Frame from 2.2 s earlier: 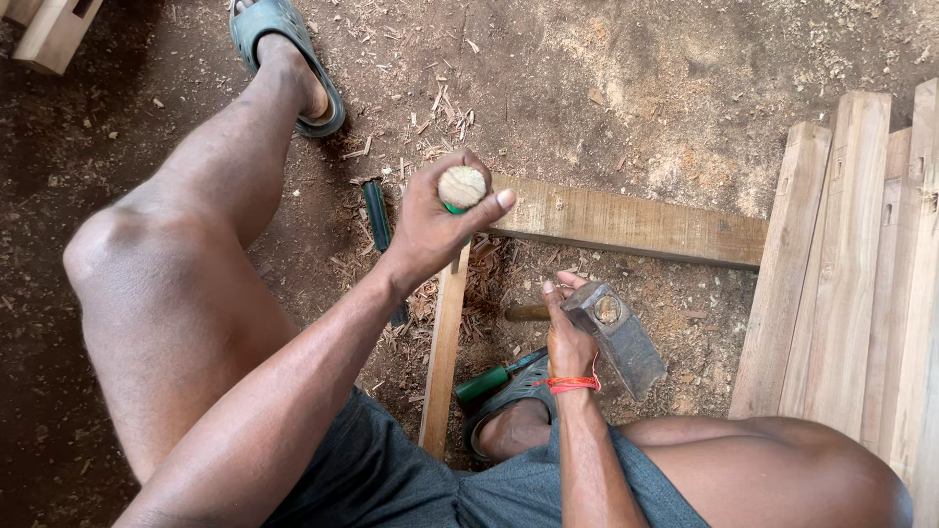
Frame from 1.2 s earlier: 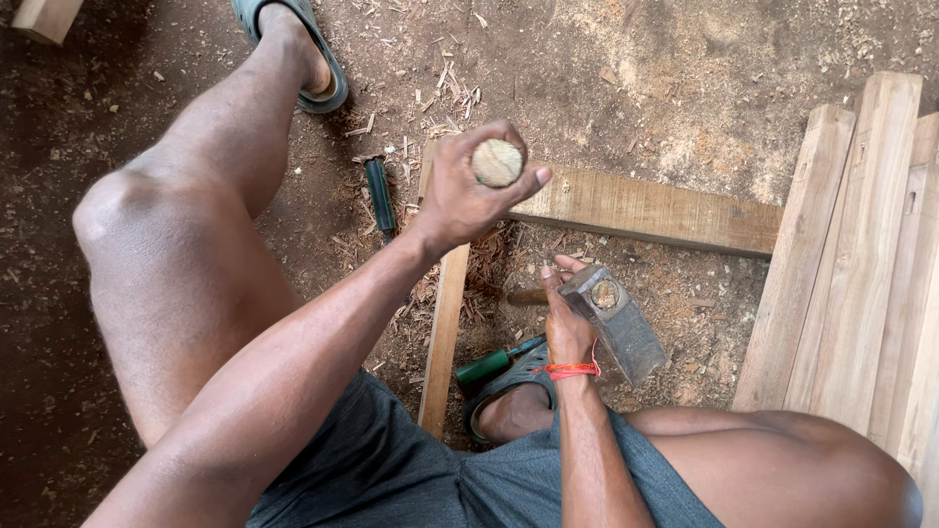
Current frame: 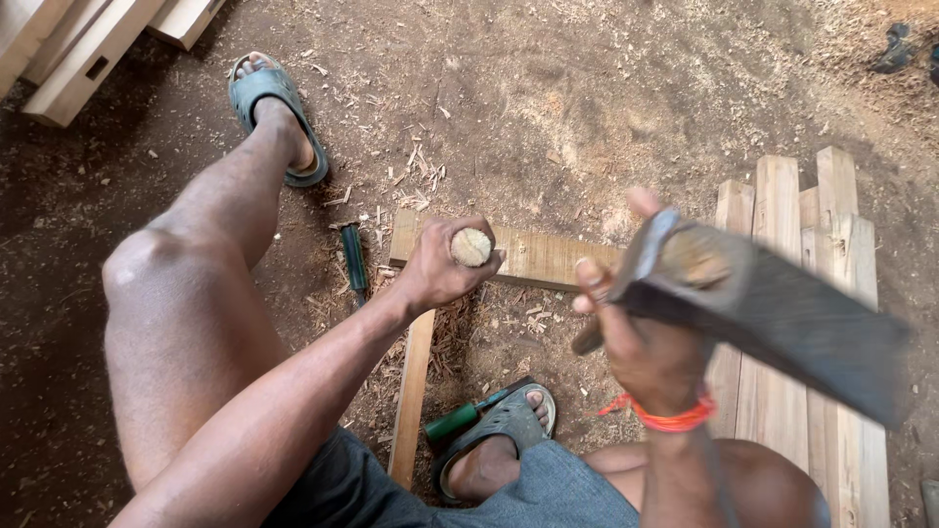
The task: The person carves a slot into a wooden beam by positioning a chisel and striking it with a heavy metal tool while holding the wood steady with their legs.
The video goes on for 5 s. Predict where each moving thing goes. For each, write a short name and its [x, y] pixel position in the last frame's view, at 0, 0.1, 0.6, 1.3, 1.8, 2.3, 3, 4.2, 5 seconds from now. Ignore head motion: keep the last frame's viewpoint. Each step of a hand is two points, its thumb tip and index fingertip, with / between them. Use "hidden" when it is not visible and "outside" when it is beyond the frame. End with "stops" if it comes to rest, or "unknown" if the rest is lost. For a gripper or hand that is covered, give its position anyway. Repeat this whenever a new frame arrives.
adze with heavy metal head and wooden handle: [726, 293] [787, 268] [510, 258] outside [513, 254] [579, 287] [672, 310] [779, 253] [906, 230]
narrow chisel with bright green handle: [469, 248] [467, 248] [467, 252] [468, 256] [448, 253] [455, 272] [448, 274] [427, 290] [442, 226]
left hand: [499, 255]/[491, 256] [496, 256]/[487, 258] [490, 280]/[492, 242] [494, 277]/[482, 271] [477, 276]/[475, 259] [487, 294]/[479, 270] [476, 294]/[467, 283] [469, 302]/[450, 301] [490, 232]/[473, 241]
right hand: [594, 266]/[624, 210] [623, 249]/[657, 197] [516, 282]/[518, 282] [650, 223]/[662, 182] [504, 280]/[498, 266] [550, 292]/[547, 289] [535, 259]/[546, 258] [692, 255]/[706, 233] [767, 226]/[773, 223]

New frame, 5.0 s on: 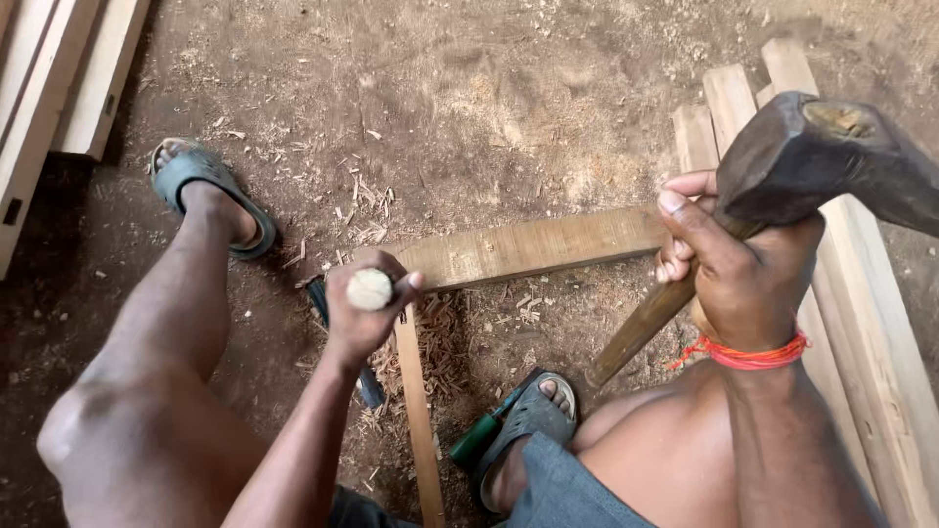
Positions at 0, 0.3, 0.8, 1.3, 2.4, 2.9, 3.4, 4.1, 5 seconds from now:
adze with heavy metal head and wooden handle: [800, 169] [791, 199] [771, 213] [742, 220] [692, 227] [578, 216] [408, 217] outside [669, 93]
narrow chisel with bright green handle: [370, 290] [364, 300] [386, 253] [348, 265] [378, 241] [370, 242] [361, 261] [373, 276] [375, 278]
left hand: [420, 278]/[407, 292] [410, 288]/[392, 306] [405, 257]/[383, 238] [387, 244]/[371, 256] [396, 186]/[390, 196] [392, 212]/[388, 214] [402, 251]/[397, 232] [413, 278]/[397, 278] [414, 286]/[398, 291]
right hand: [666, 202]/[672, 196] [659, 215]/[668, 210] [645, 224]/[653, 227] [641, 230]/[650, 226] [608, 230]/[618, 230] [511, 271]/[517, 240] [434, 245]/[437, 257] [481, 88]/[495, 55] [471, 186]/[465, 160]

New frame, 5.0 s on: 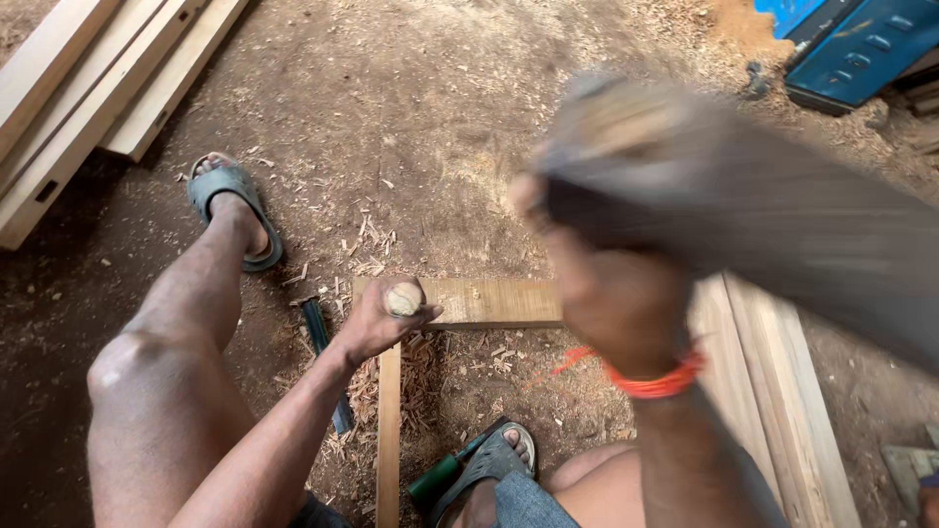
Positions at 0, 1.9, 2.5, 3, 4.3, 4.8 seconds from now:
adze with heavy metal head and wooden handle: [697, 191] [462, 309] [520, 335] [529, 340] [514, 340] [527, 336]
narrow chisel with bright green handle: [402, 301] [404, 306] [405, 296] [423, 288] [453, 316] [537, 240]
left hand: [436, 313]/[419, 316] [439, 324]/[434, 306] [439, 313]/[426, 325] [443, 321]/[425, 331] [431, 369]/[416, 365] [459, 341]/[437, 337]
right hand: [550, 227]/[544, 210] [456, 317]/[437, 308] [462, 342]/[469, 332] [472, 342]/[472, 336] [464, 348]/[465, 343] [477, 343]/[476, 340]

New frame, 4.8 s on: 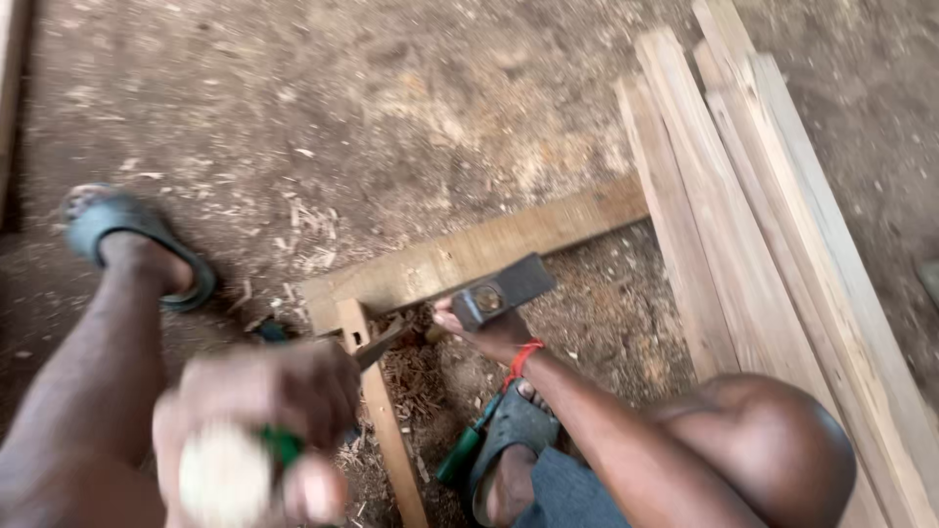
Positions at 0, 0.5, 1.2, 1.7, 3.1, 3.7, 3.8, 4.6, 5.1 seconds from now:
adze with heavy metal head and wooden handle: [496, 295] [503, 303] [507, 310] [484, 305] [490, 313] stops
narrow chisel with bright green handle: [279, 440] [274, 413] [250, 402] stops
wide chisel with dark green handle and frayed end: [273, 331] [273, 331] [297, 364] [233, 294] [275, 346] [271, 346] [269, 348] [285, 355] [275, 340]
left hand: [332, 459]/[314, 442] [279, 342]/[266, 357] [309, 348]/[261, 350] [286, 275]/[278, 287] [313, 305]/[310, 319] [306, 302]/[299, 318] [305, 301]/[298, 317] [329, 311]/[320, 325] [312, 293]/[305, 308]
right hand: [441, 321]/[442, 314] [441, 331]/[440, 313] [444, 337]/[440, 322] [425, 334]/[423, 316] [428, 343]/[426, 325] [426, 344]/[424, 326] stops

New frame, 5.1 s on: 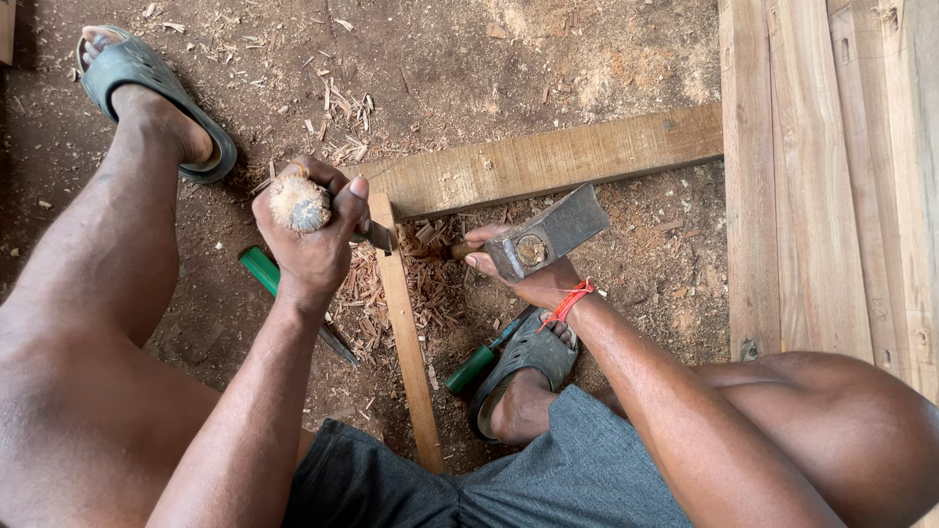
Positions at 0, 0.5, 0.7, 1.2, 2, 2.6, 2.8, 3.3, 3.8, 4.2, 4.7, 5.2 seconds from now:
adze with heavy metal head and wooden handle: [541, 241] [521, 226] [510, 207] [475, 189] [341, 211] [370, 228] [373, 229] [377, 238] [460, 273] [394, 241] [596, 204] [616, 222]
wide chisel with dark green handle and frayed end: [320, 214] [317, 215] [320, 222] [322, 234] hidden hidden hidden hidden [381, 232] [362, 227] [332, 240] [322, 202]
left hand: [357, 178]/[348, 195] [354, 182]/[344, 198] [356, 186]/[344, 203] [387, 227]/[365, 205] [392, 215]/[373, 183] [399, 233]/[384, 194] [404, 247]/[390, 202] [416, 259]/[393, 201] [422, 245]/[409, 213] [424, 260]/[407, 214] [390, 218]/[374, 252] [359, 173]/[353, 200]
right hand: [468, 265]/[467, 243] [445, 271]/[451, 234] [445, 256]/[449, 221] [395, 320]/[392, 250] [333, 287]/[346, 217] [353, 287]/[356, 246] [348, 305]/[349, 253] [351, 303]/[364, 260] [314, 325]/[308, 220] [334, 312]/[330, 265] [415, 302]/[452, 134] [423, 330]/[463, 134]

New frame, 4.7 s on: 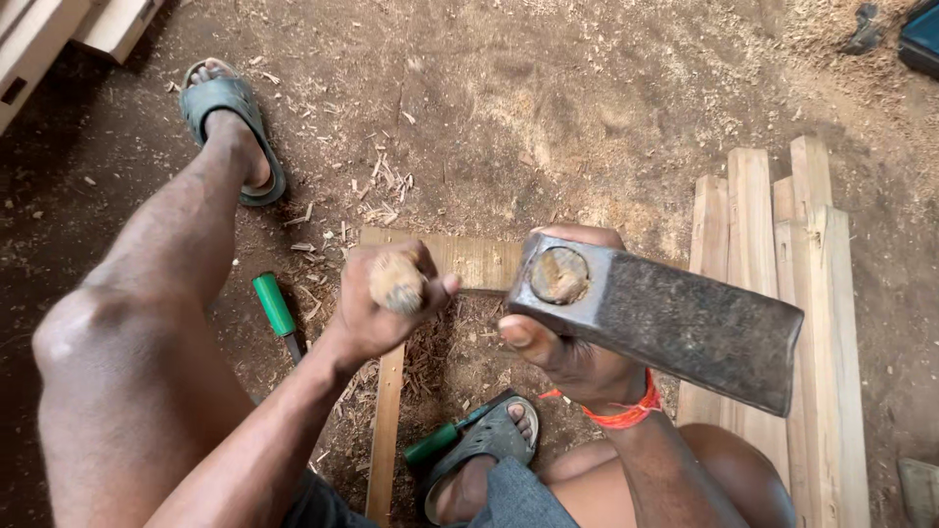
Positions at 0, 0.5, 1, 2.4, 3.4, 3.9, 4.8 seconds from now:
adze with heavy metal head and wooden handle: [631, 308] [645, 321] [635, 318] [453, 227] [464, 252] [546, 247] [582, 242]
wide chisel with dark green handle and frayed end: [396, 283] [382, 251] [381, 249] hidden [408, 265] [411, 275] [402, 214]
left hand: [447, 279]/[423, 301] [420, 238]/[405, 257] [422, 238]/[407, 255] [440, 269]/[446, 243] [443, 296]/[427, 254] [443, 280]/[433, 282] [454, 219]/[427, 225]
right hand: [504, 338]/[543, 241] [512, 355]/[554, 244] [493, 349]/[538, 242] [391, 280]/[421, 254] [401, 300]/[418, 274] [491, 244]/[500, 205] [533, 232]/[534, 203]

